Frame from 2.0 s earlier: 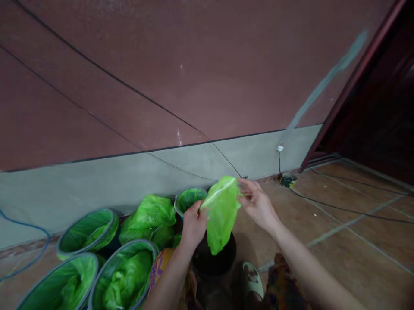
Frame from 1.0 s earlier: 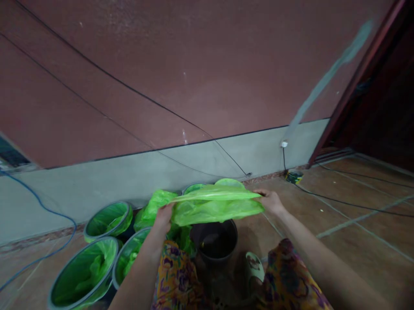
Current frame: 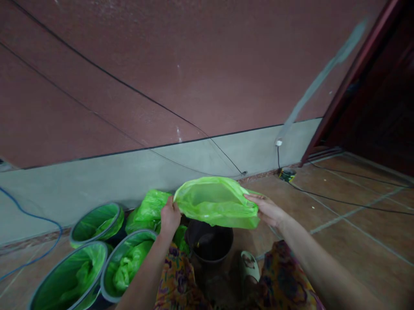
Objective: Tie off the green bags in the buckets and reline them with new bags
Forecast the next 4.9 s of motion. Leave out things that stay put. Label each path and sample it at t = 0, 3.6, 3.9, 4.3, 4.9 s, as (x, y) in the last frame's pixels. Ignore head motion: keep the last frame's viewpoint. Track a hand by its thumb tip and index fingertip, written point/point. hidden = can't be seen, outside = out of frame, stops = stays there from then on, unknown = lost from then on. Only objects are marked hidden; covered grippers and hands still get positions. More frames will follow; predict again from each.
green plastic bag: (215, 203) (176, 295) (176, 262) (175, 242) (171, 235)
left hand: (177, 204)/(179, 202) (123, 306)/(120, 296) (113, 267)/(89, 255) (115, 254)/(112, 234) (88, 258)/(86, 254)
right hand: (243, 198)/(240, 197) (206, 231)/(206, 222) (212, 204)/(208, 195) (219, 211)/(211, 198) (232, 196)/(229, 196)

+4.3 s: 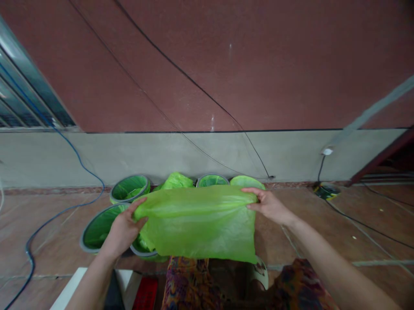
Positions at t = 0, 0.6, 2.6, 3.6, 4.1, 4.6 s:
green plastic bag: (199, 222) (200, 215) (216, 220) (241, 236) (230, 236) (227, 236)
left hand: (149, 216)/(146, 199) (132, 212)/(130, 209) (196, 217)/(200, 215) (221, 213)/(224, 214) (220, 223)/(216, 215) (206, 221)/(205, 209)
right hand: (247, 207)/(240, 192) (267, 194)/(263, 194) unknown

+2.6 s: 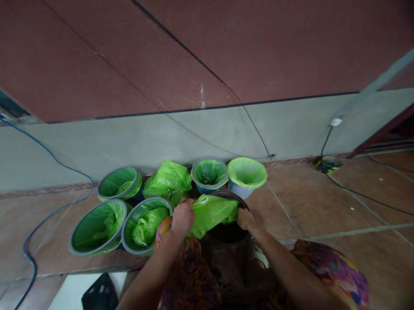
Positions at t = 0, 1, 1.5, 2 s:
green plastic bag: (212, 213) (240, 225) (229, 225) (225, 225)
left hand: (189, 212)/(194, 209) (219, 202)/(221, 203) (218, 213)/(213, 204) (202, 212)/(201, 199)

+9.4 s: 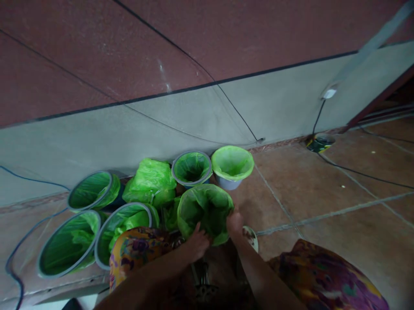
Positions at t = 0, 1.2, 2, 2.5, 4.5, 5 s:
green plastic bag: (205, 214) (212, 220) (211, 222) (211, 223) (215, 222) (213, 220)
left hand: (207, 245)/(209, 244) (200, 251)/(205, 241) unknown

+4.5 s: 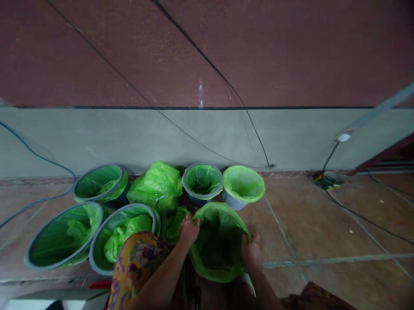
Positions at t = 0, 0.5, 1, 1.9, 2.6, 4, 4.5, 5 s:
grey plastic bucket rim ring: (202, 180) (202, 180) (203, 182) (224, 237) (224, 237) (219, 238) (219, 238) (218, 233)
left hand: (197, 220)/(190, 215) (193, 218)/(185, 210) (193, 218)/(188, 209) (189, 217)/(194, 224) (199, 232)/(199, 226) (193, 221)/(186, 214) (199, 245)/(197, 235) (202, 213)/(190, 202)
right hand: (244, 236)/(253, 230) (227, 197)/(230, 197) (217, 189)/(224, 188) (254, 235)/(252, 230) unknown

